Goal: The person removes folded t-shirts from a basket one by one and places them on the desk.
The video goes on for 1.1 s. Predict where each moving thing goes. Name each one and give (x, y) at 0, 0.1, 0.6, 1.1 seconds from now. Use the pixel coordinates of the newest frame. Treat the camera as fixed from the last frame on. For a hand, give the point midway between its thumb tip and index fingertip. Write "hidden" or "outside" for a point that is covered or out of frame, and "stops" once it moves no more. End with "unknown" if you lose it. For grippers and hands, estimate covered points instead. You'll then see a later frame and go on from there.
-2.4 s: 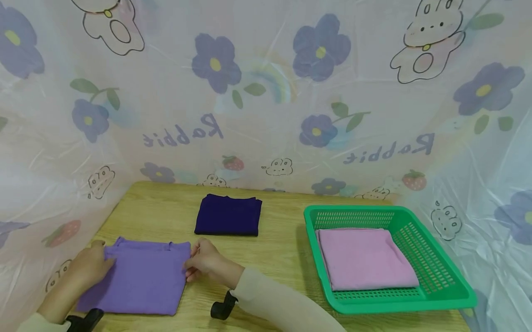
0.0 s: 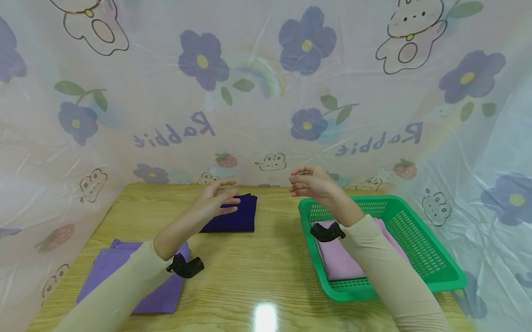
left hand: (238, 186) (247, 187) (283, 196) (310, 205)
right hand: (293, 177) (301, 177) (334, 184) (356, 191)

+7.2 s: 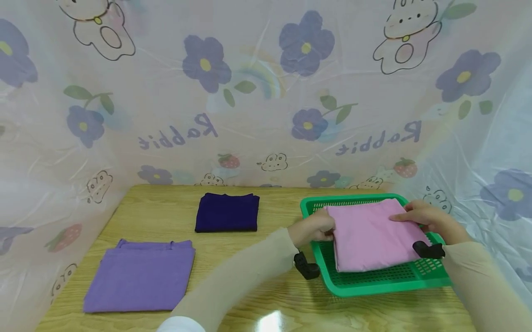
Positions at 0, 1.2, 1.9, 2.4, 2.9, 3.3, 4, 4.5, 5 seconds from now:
folded pink t-shirt: (374, 236) (345, 217) (306, 211) (280, 212) (264, 221) (255, 229) (250, 243) (249, 255) (252, 261)
left hand: (338, 223) (309, 202) (270, 194) (244, 194) (228, 201) (220, 209) (219, 222) (222, 233) (225, 240)
right hand: (402, 217) (369, 200) (336, 195) (315, 197) (300, 207) (296, 216) (281, 230) (279, 242) (281, 248)

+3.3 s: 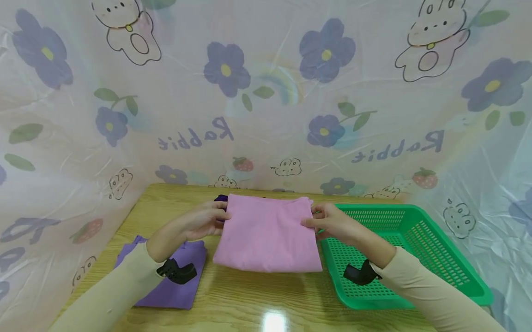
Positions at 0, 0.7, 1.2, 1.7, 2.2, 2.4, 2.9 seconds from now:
folded pink t-shirt: (269, 233) (262, 247) (261, 258) (264, 265) (264, 271) (264, 271) hidden
left hand: (234, 211) (233, 224) (235, 235) (238, 242) (240, 249) (239, 251) unknown
right hand: (310, 222) (294, 235) (291, 247) (293, 254) (292, 259) (292, 260) unknown

